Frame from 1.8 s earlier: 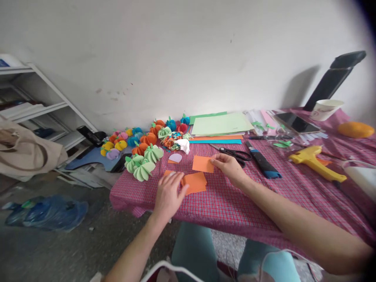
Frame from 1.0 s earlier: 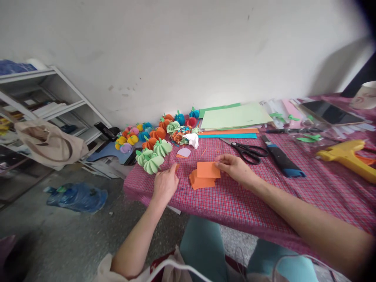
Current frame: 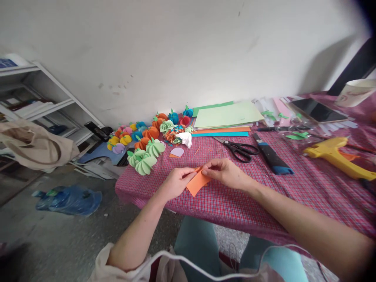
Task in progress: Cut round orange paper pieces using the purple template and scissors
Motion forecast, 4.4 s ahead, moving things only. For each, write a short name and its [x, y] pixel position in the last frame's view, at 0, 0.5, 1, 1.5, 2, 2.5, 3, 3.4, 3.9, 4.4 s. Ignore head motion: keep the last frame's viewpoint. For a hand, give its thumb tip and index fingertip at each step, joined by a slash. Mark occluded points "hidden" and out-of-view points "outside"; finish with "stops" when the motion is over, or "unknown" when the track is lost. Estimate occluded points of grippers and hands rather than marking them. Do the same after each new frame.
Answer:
folded orange paper piece: [201, 178] [198, 175] [205, 175] [208, 157] [220, 156] [217, 159] [221, 151] [218, 156] [217, 157] [213, 155]
left hand: [196, 173]/[199, 176] [191, 170]/[198, 173] [202, 168]/[199, 168] [207, 154]/[204, 154] [216, 150]/[215, 150] [217, 154]/[216, 156] [210, 145]/[211, 143] [216, 152]/[217, 154] [214, 151]/[213, 155] [194, 183]/[193, 165]
right hand: [204, 171]/[203, 175] [206, 167]/[205, 169] [206, 166]/[204, 166] [225, 140]/[224, 143] [223, 150]/[221, 149] [221, 154]/[220, 154] [228, 147]/[229, 149] [223, 152]/[222, 154] [225, 151]/[224, 153] [220, 148]/[223, 153]

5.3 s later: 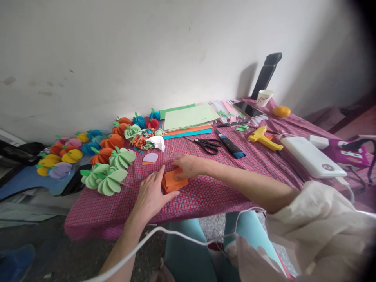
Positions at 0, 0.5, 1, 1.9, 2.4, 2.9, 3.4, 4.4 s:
stack of folded orange papers: [175, 180] [175, 181] [177, 181] [171, 171] [173, 174] [157, 170] [170, 172] [172, 154]
left hand: [176, 191]/[165, 166] [180, 188]/[171, 178] [180, 189]/[171, 175] [169, 179]/[166, 177] [172, 178]/[170, 171] [160, 169]/[155, 166] [169, 164]/[176, 163] [172, 148]/[177, 145]
right hand: [176, 179]/[173, 169] [179, 189]/[172, 178] [181, 189]/[173, 175] [177, 175]/[170, 168] [176, 184]/[168, 160] [171, 168]/[169, 155] [178, 167]/[174, 168] [175, 154]/[176, 150]

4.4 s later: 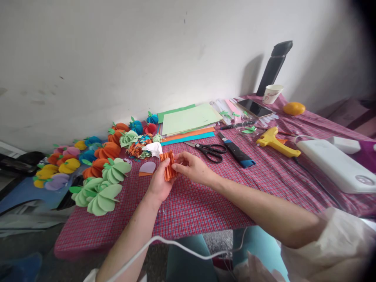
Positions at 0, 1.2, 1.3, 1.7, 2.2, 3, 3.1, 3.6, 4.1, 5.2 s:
stack of folded orange papers: [169, 166] [167, 165] [167, 164] [167, 165] [166, 163] [170, 163] [170, 163] [170, 163] [165, 164] [159, 161]
left hand: [169, 159]/[174, 154] [168, 159]/[171, 153] [167, 159]/[171, 153] [169, 160]/[172, 154] [163, 160]/[167, 153] [165, 157]/[170, 152] [163, 156]/[170, 151] [171, 161]/[173, 155] [169, 164]/[169, 155] [171, 162]/[167, 156]
right hand: [173, 166]/[174, 161] [173, 166]/[175, 154] [173, 166]/[175, 155] [174, 164]/[176, 157] [185, 158]/[180, 150] [182, 160]/[184, 167] [182, 159]/[184, 166] [182, 161]/[184, 168] [183, 155]/[183, 160] [176, 158]/[177, 159]

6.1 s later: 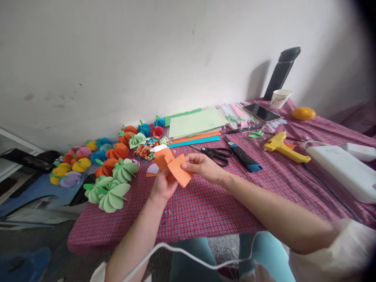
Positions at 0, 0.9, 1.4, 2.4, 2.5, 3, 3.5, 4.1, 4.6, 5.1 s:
stack of folded orange papers: [164, 161] [162, 161] [159, 162] [171, 164] [171, 164] [172, 166] [175, 170] [178, 169] [176, 172] [178, 174]
left hand: [174, 163]/[173, 153] [170, 160]/[169, 154] [171, 161]/[166, 152] [165, 159]/[176, 154] [166, 159]/[177, 155] [169, 165]/[171, 153] [172, 166]/[172, 155] [173, 165]/[176, 160] [163, 159]/[177, 157] [173, 160]/[181, 160]
right hand: [182, 166]/[183, 167] [185, 160]/[185, 162] [183, 163]/[183, 165] [194, 151]/[190, 152] [196, 149]/[192, 149] [196, 147]/[194, 145] [189, 160]/[183, 162] [182, 170]/[174, 166] [186, 167]/[180, 159] [182, 171]/[178, 161]

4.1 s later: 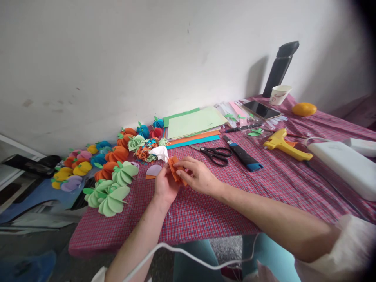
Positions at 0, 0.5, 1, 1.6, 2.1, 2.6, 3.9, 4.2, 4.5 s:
left hand: [172, 167]/[175, 162] [161, 161]/[176, 159] [172, 162]/[179, 162] [176, 165]/[182, 162] [173, 165]/[178, 158] [169, 163]/[173, 156] stops
right hand: [180, 172]/[173, 168] [185, 169]/[178, 160] [180, 173]/[176, 163] [185, 164]/[180, 154] [180, 170]/[180, 160] [187, 167]/[181, 169] [186, 166]/[185, 170] [187, 166]/[184, 165] [186, 166]/[180, 167]

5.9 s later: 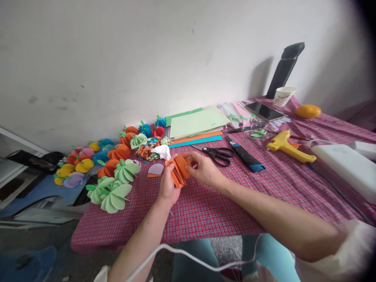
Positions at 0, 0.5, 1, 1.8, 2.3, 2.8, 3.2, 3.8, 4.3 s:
right hand: [189, 167]/[182, 159] [182, 170]/[182, 171] [187, 168]/[182, 166] [180, 171]/[181, 171] [187, 167]/[186, 171] [189, 167]/[186, 166] [183, 168]/[182, 167] [188, 167]/[188, 171] [190, 167]/[184, 162]

